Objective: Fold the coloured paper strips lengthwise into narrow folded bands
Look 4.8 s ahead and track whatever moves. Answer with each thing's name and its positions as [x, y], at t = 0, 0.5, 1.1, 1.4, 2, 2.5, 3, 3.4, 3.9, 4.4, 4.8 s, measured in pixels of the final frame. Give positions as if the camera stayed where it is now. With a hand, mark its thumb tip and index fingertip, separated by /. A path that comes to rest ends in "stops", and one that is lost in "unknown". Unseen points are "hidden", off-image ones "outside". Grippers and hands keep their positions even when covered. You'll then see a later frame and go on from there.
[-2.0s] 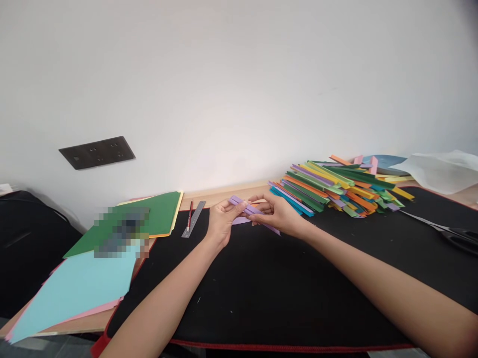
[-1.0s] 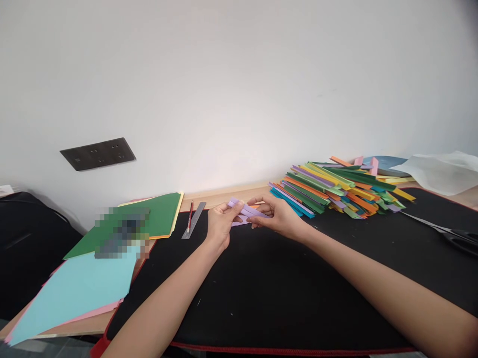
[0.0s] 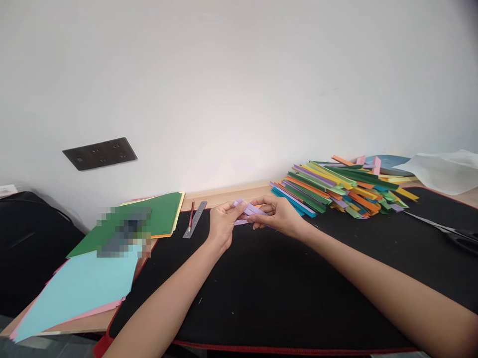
purple paper strip: [255, 211] [258, 212] [259, 212] [258, 212] [256, 210] [248, 206] [248, 206] [254, 201] [257, 206] [247, 205] [247, 201]
left hand: [248, 203]/[248, 208] [249, 204]/[249, 210] [249, 206]/[249, 210] [248, 205]/[248, 211] [247, 203]/[245, 212] [232, 196]/[232, 200] [233, 196]/[229, 196] [235, 200]/[231, 197] [250, 205]/[253, 209] [264, 220]/[267, 221] [254, 214]/[261, 203]
right hand: [249, 219]/[249, 209] [249, 220]/[248, 209] [251, 218]/[247, 210] [250, 220]/[246, 212] [249, 218]/[252, 220] [251, 220]/[252, 219] [251, 220]/[251, 218] [255, 209]/[251, 200] [259, 212]/[250, 203] [261, 214]/[249, 205] [263, 210]/[250, 197]

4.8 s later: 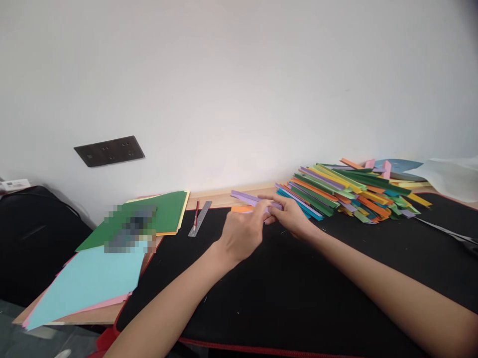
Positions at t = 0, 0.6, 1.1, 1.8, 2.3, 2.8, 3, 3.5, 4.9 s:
purple paper strip: [254, 201] [257, 191] [258, 193] [245, 210] [249, 214] [250, 213] [249, 213] [248, 212] [237, 205]
left hand: [261, 215]/[269, 204] [248, 202]/[249, 204] [237, 203]/[247, 191] [247, 210]/[248, 221] [244, 207]/[249, 211] [245, 207]/[249, 210] [247, 209]/[252, 213] [245, 207]/[249, 212] [239, 201]/[241, 201]
right hand: [269, 211]/[257, 198] [267, 198]/[268, 204] [267, 197]/[267, 201] [253, 217]/[258, 229] [253, 222]/[256, 230] [254, 227]/[254, 230] [253, 225]/[254, 231] [252, 221]/[253, 228] [257, 216]/[259, 211]

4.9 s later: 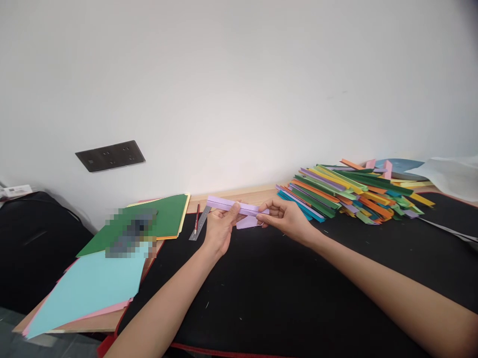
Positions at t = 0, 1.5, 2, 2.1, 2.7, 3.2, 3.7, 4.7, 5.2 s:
purple paper strip: [238, 208] [235, 208] [236, 208] [237, 210] [239, 211] [232, 209] [252, 211] [253, 213] [252, 215]
left hand: [240, 204]/[242, 203] [238, 202]/[242, 206] [240, 203]/[243, 208] [243, 205]/[247, 210] [251, 213]/[251, 213] [245, 208]/[244, 209] [241, 207]/[242, 210] [245, 215]/[245, 212] unknown
right hand: [258, 218]/[261, 213] [260, 218]/[266, 216] [258, 218]/[262, 207] [256, 220]/[257, 209] [254, 221]/[255, 213] [260, 222]/[261, 210] [261, 221]/[260, 220] [267, 218]/[258, 215] [264, 220]/[265, 228]

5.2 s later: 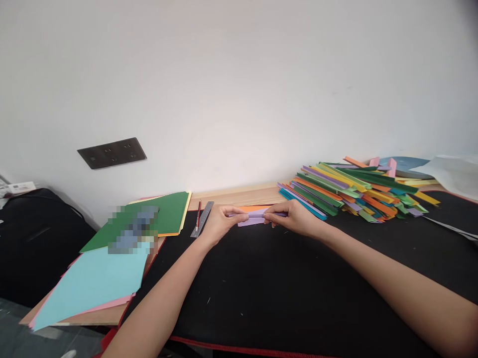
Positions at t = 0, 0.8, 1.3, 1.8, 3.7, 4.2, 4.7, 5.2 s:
purple paper strip: [254, 213] [256, 223] [257, 222] [257, 213] [316, 170] hidden hidden hidden
purple paper strip: [255, 221] [255, 221] [255, 221] [255, 221] [255, 221] [255, 221] [258, 217] [263, 195]
right hand: [265, 217]/[266, 225] [261, 225]/[258, 227] [265, 222]/[260, 225] [273, 211]/[268, 214] [336, 169]/[334, 168] [282, 202]/[276, 193] [270, 220]/[266, 217] [274, 197]/[273, 204]

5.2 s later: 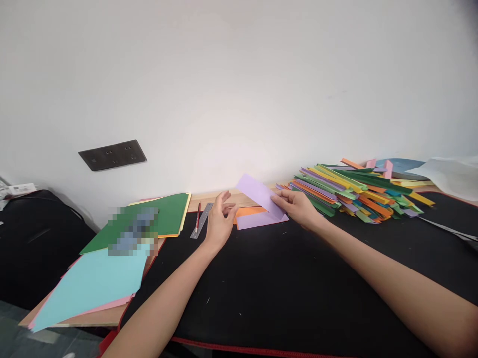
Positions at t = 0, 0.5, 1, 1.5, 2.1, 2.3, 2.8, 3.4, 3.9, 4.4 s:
purple paper strip: [260, 196] [254, 210] [253, 213] [259, 219] [260, 220] [260, 219] [272, 216] [273, 209] stops
left hand: [237, 206]/[230, 191] [247, 211]/[241, 192] [251, 213]/[247, 205] [248, 209]/[248, 207] [251, 212]/[250, 209] [251, 212]/[250, 210] [252, 211]/[252, 209] [252, 211]/[252, 210] [252, 210]/[253, 210] [248, 207]/[250, 212]
right hand: [272, 198]/[271, 205] [262, 212]/[261, 220] [255, 231]/[252, 226] [255, 228]/[253, 231] stops

